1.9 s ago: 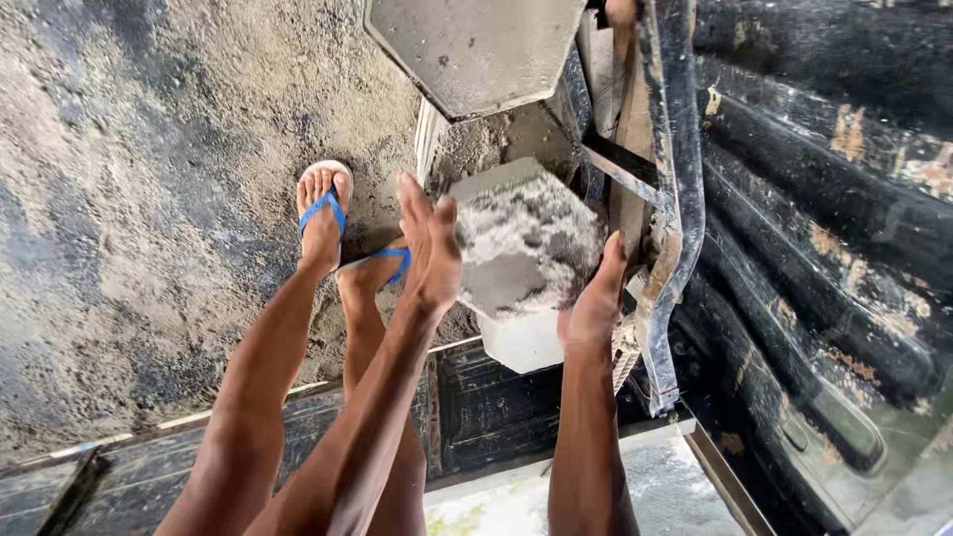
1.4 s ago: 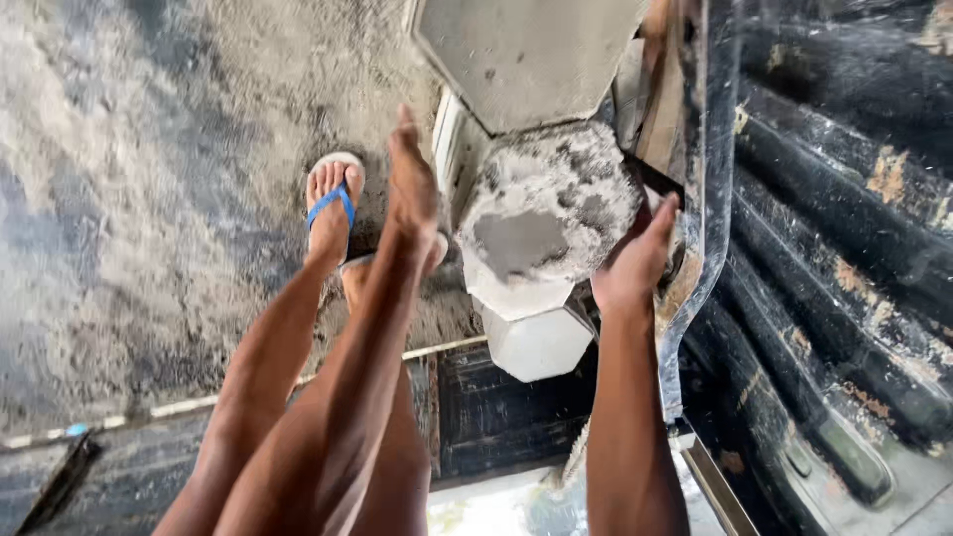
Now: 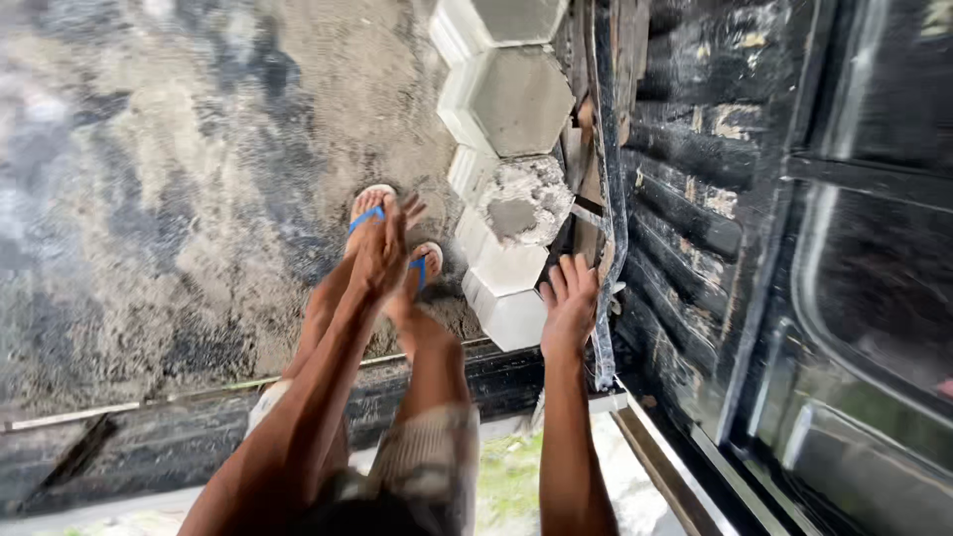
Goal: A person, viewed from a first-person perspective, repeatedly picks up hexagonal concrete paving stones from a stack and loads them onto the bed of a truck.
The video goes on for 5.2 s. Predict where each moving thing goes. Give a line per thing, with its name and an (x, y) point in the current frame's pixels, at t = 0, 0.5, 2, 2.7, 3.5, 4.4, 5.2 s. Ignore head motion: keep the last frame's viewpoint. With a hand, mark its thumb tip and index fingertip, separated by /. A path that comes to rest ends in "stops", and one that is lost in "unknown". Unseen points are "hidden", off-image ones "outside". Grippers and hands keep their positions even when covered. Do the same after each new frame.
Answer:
left hand: (410, 222)/(419, 205) (143, 462)/(61, 394) outside outside outside outside outside
right hand: (596, 274)/(579, 258) (107, 370)/(94, 334) unknown

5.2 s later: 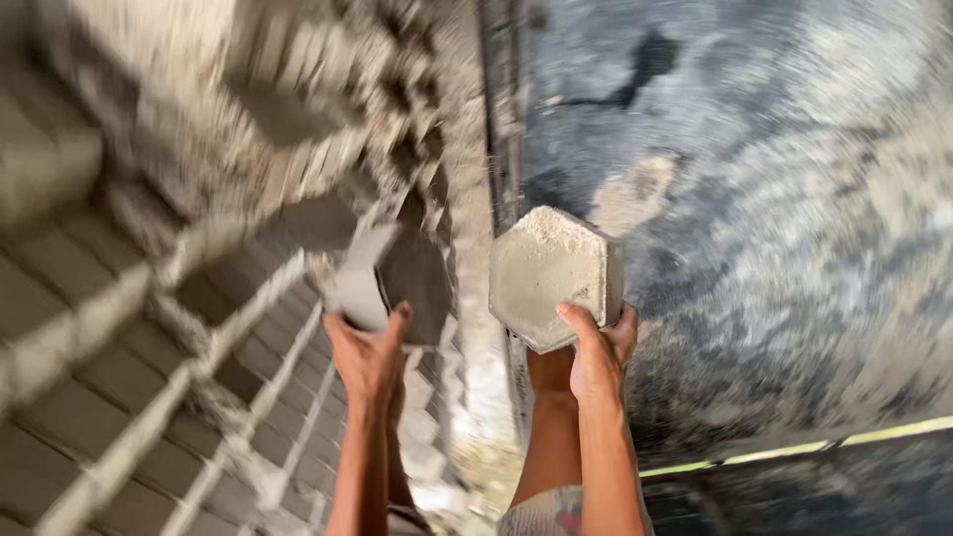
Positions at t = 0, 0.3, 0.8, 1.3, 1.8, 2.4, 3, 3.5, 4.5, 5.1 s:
gray hexagonal paver with a speckled face: (554, 278) (863, 337) outside outside outside outside outside outside hidden hidden
smooth gray hexagonal paver: (390, 286) (684, 289) outside outside outside outside outside outside outside outside
left hand: (415, 321)/(361, 329) (716, 356)/(623, 320) outside outside outside outside outside outside outside outside
right hand: (558, 308)/(600, 302) (852, 353)/(874, 360) outside outside outside outside outside outside outside outside

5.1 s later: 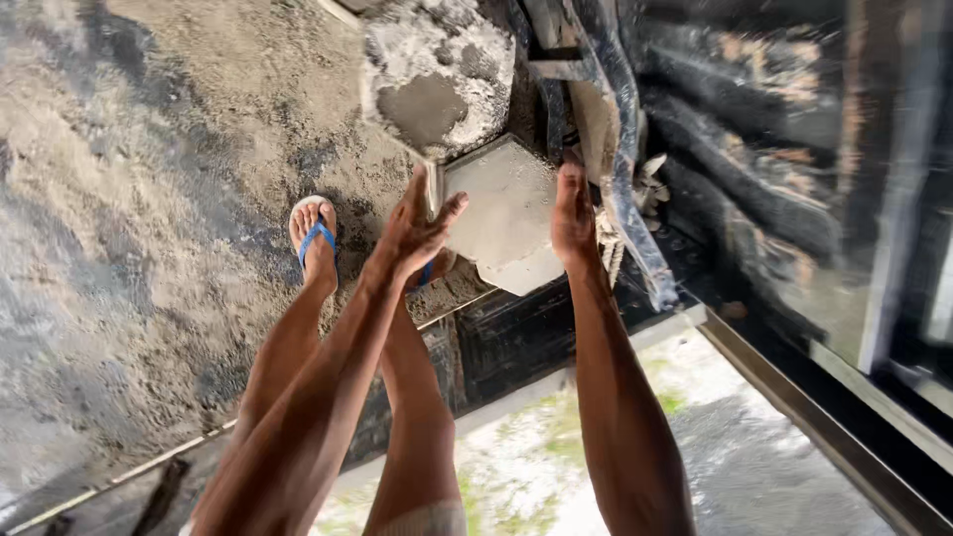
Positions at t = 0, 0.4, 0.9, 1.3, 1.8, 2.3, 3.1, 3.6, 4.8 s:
smooth gray hexagonal paver: (499, 203) (460, 209) stops
left hand: (470, 198)/(425, 173) (194, 427)/(223, 395) outside outside outside outside outside outside outside
right hand: (576, 167)/(576, 158) (417, 340)/(397, 284) outside unknown

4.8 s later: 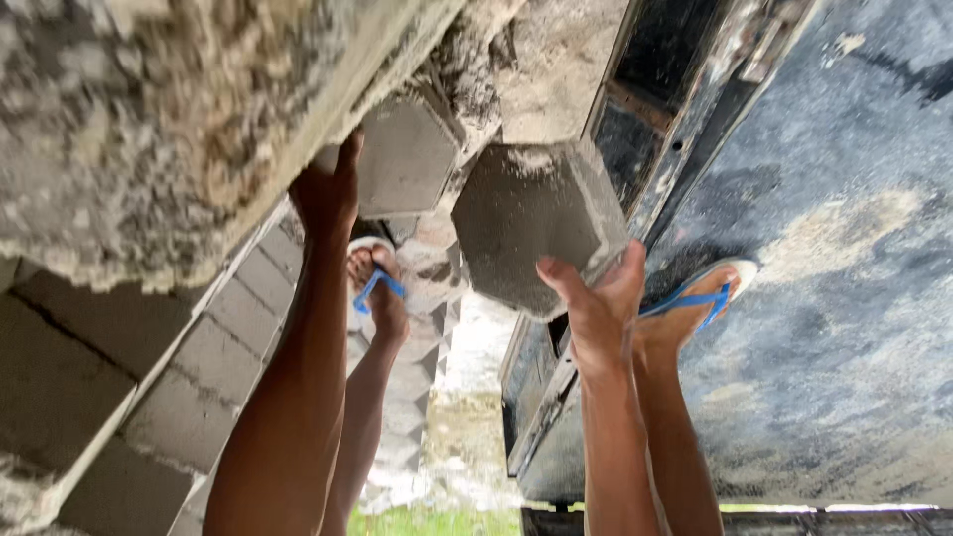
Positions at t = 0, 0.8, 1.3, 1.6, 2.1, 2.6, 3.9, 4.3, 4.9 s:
gray hexagonal paver with one crumbly edge: (536, 228) (676, 309) outside outside outside outside outside stops
smooth gray hexagonal paver: (398, 153) (435, 197) hidden hidden outside outside outside outside outside
left hand: (354, 140)/(307, 150) (429, 218)/(365, 215) unknown
right hand: (542, 271)/(613, 243) (695, 352)/(746, 312) outside outside outside outside outside outside outside

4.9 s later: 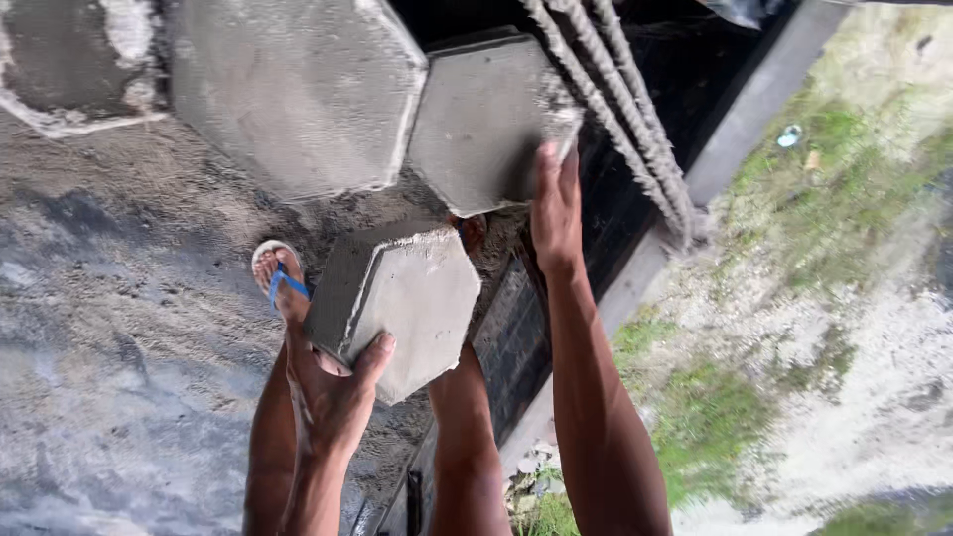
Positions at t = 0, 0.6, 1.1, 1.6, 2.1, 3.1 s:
gray hexagonal paver with one crumbly edge: (491, 127) (476, 70) hidden hidden hidden hidden
smooth gray hexagonal paver: (393, 310) (517, 195) (492, 160) (495, 159) (495, 159) hidden
left hand: (387, 344)/(291, 288) (469, 230)/(410, 212) (459, 186)/(406, 197) (421, 239)/(399, 229) outside outside
right hand: (558, 166)/(578, 152) (588, 218)/(566, 215) (577, 185)/(541, 177) (582, 231)/(585, 224) outside outside

